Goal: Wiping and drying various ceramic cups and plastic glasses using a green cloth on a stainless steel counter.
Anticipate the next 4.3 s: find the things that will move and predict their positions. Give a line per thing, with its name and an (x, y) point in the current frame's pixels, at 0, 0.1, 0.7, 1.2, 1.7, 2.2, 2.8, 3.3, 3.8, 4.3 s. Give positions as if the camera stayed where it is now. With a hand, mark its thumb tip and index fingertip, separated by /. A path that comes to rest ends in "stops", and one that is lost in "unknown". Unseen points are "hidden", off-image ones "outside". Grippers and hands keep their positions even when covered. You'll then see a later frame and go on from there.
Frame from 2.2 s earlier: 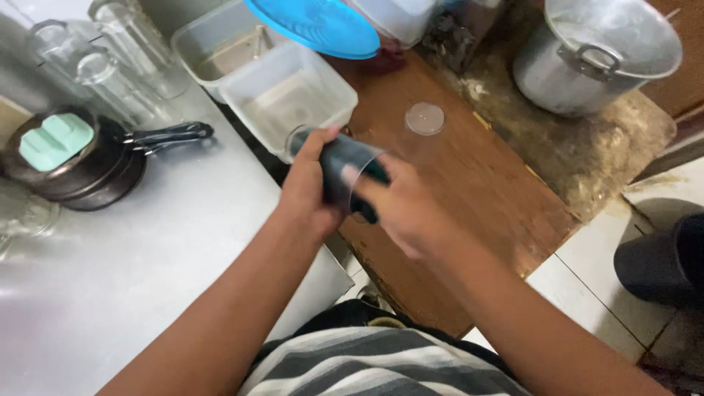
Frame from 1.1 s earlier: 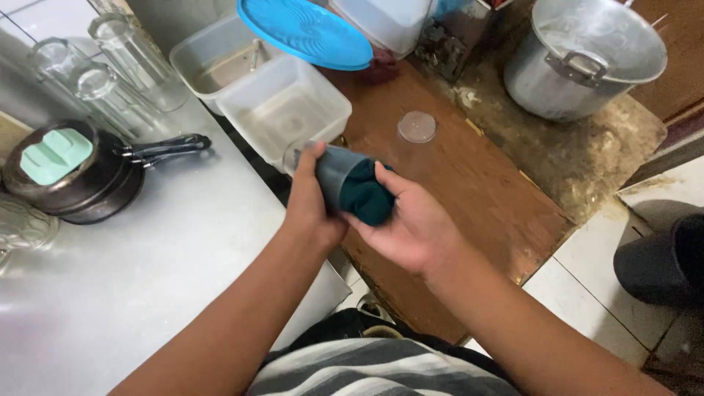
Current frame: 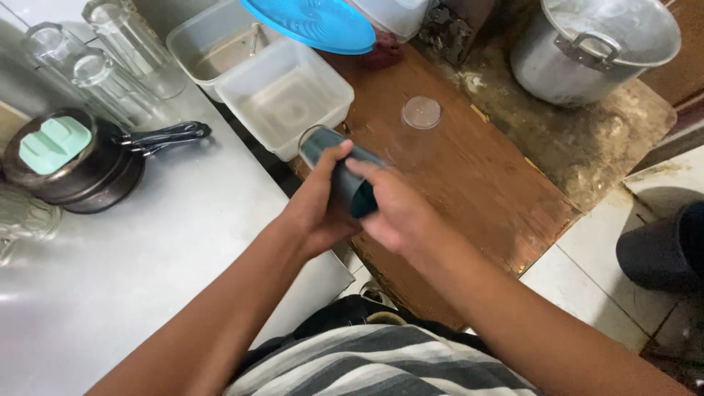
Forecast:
dark green cloth: (348, 181) (336, 175) (325, 182) (383, 145) (385, 132) (325, 133) (325, 130) (333, 145) (340, 141) (345, 152)
clear plastic glass: (339, 168) (332, 172) (334, 180) (291, 152) (354, 167) (339, 197) (313, 178) (320, 188) (328, 190) (333, 204)
left hand: (347, 143)/(371, 164) (349, 147)/(353, 167) (341, 142)/(345, 157) (268, 113)/(298, 112) (320, 116)/(365, 139) (305, 134)/(346, 137) (266, 123)/(317, 133) (300, 141)/(328, 140) (302, 146)/(341, 150) (341, 177)/(336, 190)
right hand: (351, 161)/(337, 153) (346, 184)/(341, 160) (335, 191)/(328, 171) (436, 121)/(411, 123) (372, 126)/(379, 108) (306, 147)/(322, 121) (343, 140)/(342, 151) (339, 159)/(350, 131) (336, 166)/(345, 154) (352, 164)/(355, 159)

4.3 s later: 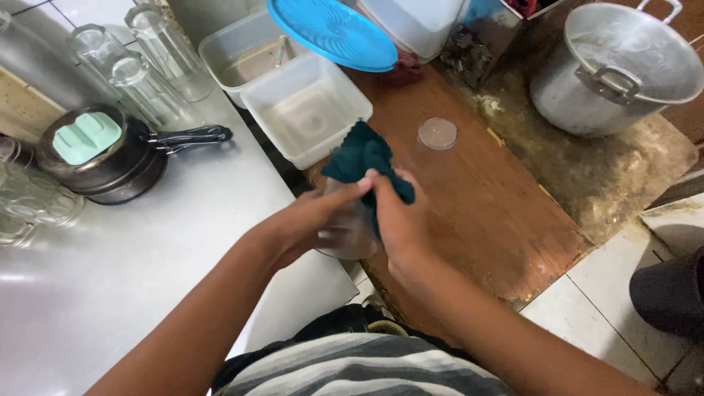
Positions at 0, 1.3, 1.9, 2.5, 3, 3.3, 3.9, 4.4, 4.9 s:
dark green cloth: (365, 165) (372, 168) (304, 207) (155, 341) outside (99, 381) (248, 299) (429, 241) (509, 202)
clear plastic glass: (349, 215) (354, 223) (278, 260) outside outside outside stops
clear plastic glass: (433, 151) (433, 151) (433, 151) (433, 151) (433, 151) (433, 151) (433, 151) (433, 151) (396, 165)
left hand: (360, 188)/(352, 200) (371, 180)/(371, 202) (298, 267)/(272, 239) outside outside outside (196, 283)/(219, 281) (418, 186)/(382, 139) (385, 151)/(354, 153)
right hand: (371, 177)/(374, 173) (384, 172)/(386, 174) (306, 196)/(309, 201) (138, 322)/(160, 318) outside/(97, 385) (70, 368)/(107, 359) (240, 293)/(246, 286) (458, 206)/(431, 212) (501, 201)/(497, 190)

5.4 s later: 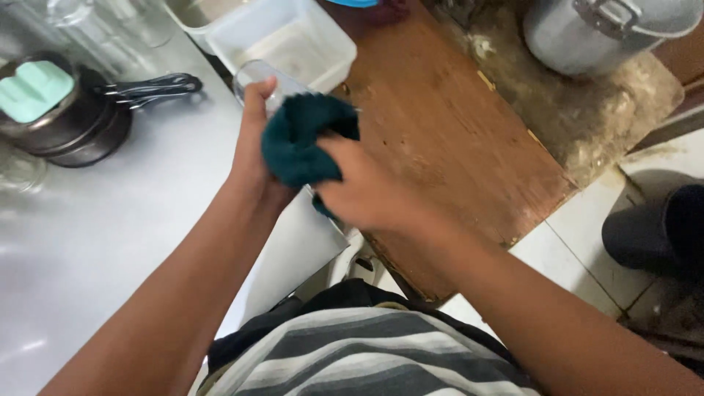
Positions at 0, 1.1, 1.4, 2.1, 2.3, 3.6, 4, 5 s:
dark green cloth: (306, 140) (168, 219) (181, 218) (189, 247) (192, 255) (216, 203) (239, 215) (167, 214)
clear plastic glass: (284, 116) (83, 271) (88, 305) (154, 281) (162, 273) (152, 327) (221, 265) (149, 252)
left hand: (264, 79)/(328, 100) (114, 164)/(178, 163) (142, 177)/(199, 170) (164, 162)/(204, 178) (147, 160)/(196, 168) (154, 169)/(231, 165) (211, 166)/(233, 168) (177, 170)/(197, 177)
right hand: (318, 183)/(306, 147) (208, 264)/(166, 222) (164, 219)/(155, 188) (209, 281)/(189, 239) (212, 285)/(206, 221) (228, 188)/(210, 170) (236, 219)/(222, 175) (183, 227)/(168, 195)

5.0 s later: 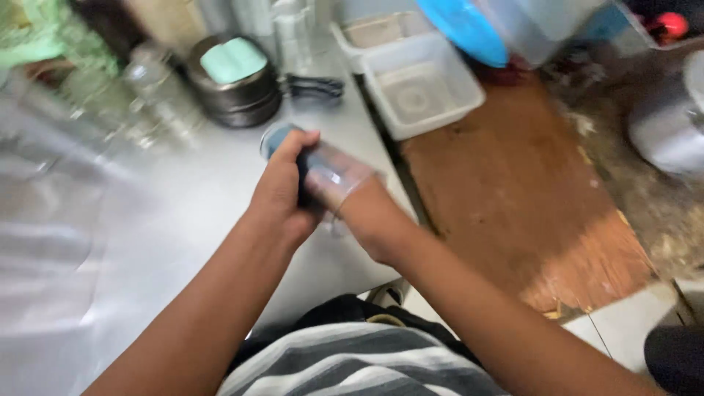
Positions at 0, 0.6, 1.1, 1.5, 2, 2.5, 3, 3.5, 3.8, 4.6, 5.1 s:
dark green cloth: (297, 163) (167, 185) (99, 226) (70, 237) (162, 242) (165, 262) (148, 261) (155, 249) (108, 251) (41, 217) (92, 242)
clear plastic glass: (321, 174) (204, 193) (141, 224) (113, 222) (148, 240) (155, 241) (178, 248) (147, 234) (114, 213) (89, 221) (77, 246)
left hand: (313, 132)/(319, 144) (170, 157)/(202, 162) (103, 188)/(136, 194) (36, 214)/(90, 213) (87, 210)/(139, 202) (97, 214)/(144, 210) (162, 222)/(201, 224) (91, 211)/(146, 200) (68, 173)/(116, 184) outside/(99, 183) outside/(72, 208)
right hand: (308, 177)/(299, 149) (179, 224)/(161, 171) (108, 252)/(87, 212) (72, 242)/(58, 210) (159, 223)/(156, 214) (150, 245)/(133, 232) (183, 279)/(145, 251) (128, 231)/(120, 227) (81, 248)/(70, 230) outside/(5, 200) (55, 247)/(72, 201)

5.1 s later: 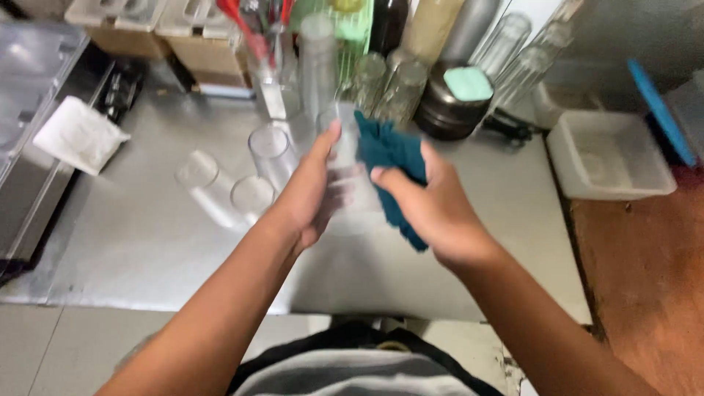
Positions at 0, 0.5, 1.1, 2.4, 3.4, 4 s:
dark green cloth: (394, 171) (412, 167) (382, 171) (334, 167) (374, 186) (386, 177)
clear plastic glass: (348, 171) (367, 153) (328, 150) (311, 165) (329, 175) (347, 188)
left hand: (334, 127)/(343, 143) (357, 107)/(363, 126) (316, 111)/(328, 132) (304, 126)/(332, 141) (311, 149)/(333, 165) (352, 165)/(342, 179)
right hand: (384, 162)/(391, 138) (390, 141)/(391, 146) (367, 168)/(374, 158) (328, 170)/(333, 136) (359, 173)/(362, 167) (373, 163)/(376, 161)

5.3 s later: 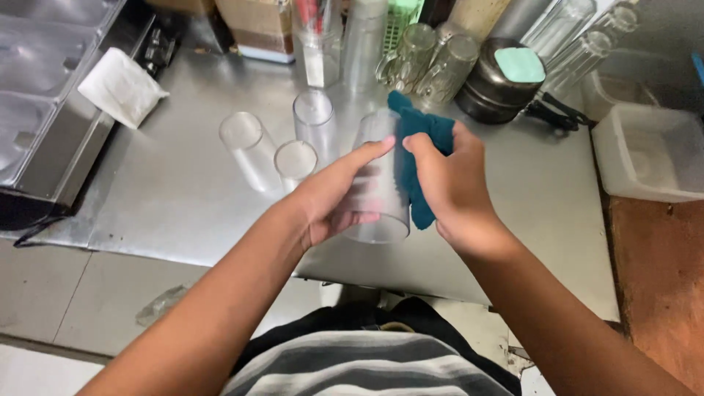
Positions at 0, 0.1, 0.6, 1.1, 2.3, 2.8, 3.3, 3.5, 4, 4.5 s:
dark green cloth: (420, 152) (415, 168) (410, 177) (408, 181) (431, 158) (417, 167) (415, 161) (416, 175) (426, 171) (446, 179)
clear plastic glass: (377, 178) (369, 166) (362, 169) (361, 165) (379, 176) (373, 173) (367, 164) (369, 187) (381, 181) (400, 185)
left hand: (386, 143)/(385, 157) (375, 137)/(375, 149) (369, 131)/(367, 147) (371, 127)/(367, 152) (393, 138)/(392, 160) (392, 161)/(375, 164) (379, 132)/(383, 140) (379, 149)/(380, 174) (384, 140)/(397, 171) (409, 171)/(399, 186)
right hand: (410, 141)/(410, 137) (406, 154)/(407, 147) (396, 166)/(404, 160) (391, 172)/(398, 164) (421, 145)/(425, 146) (407, 150)/(410, 151) (408, 147)/(408, 146) (404, 168)/(410, 160) (427, 156)/(425, 159) (445, 157)/(438, 160)

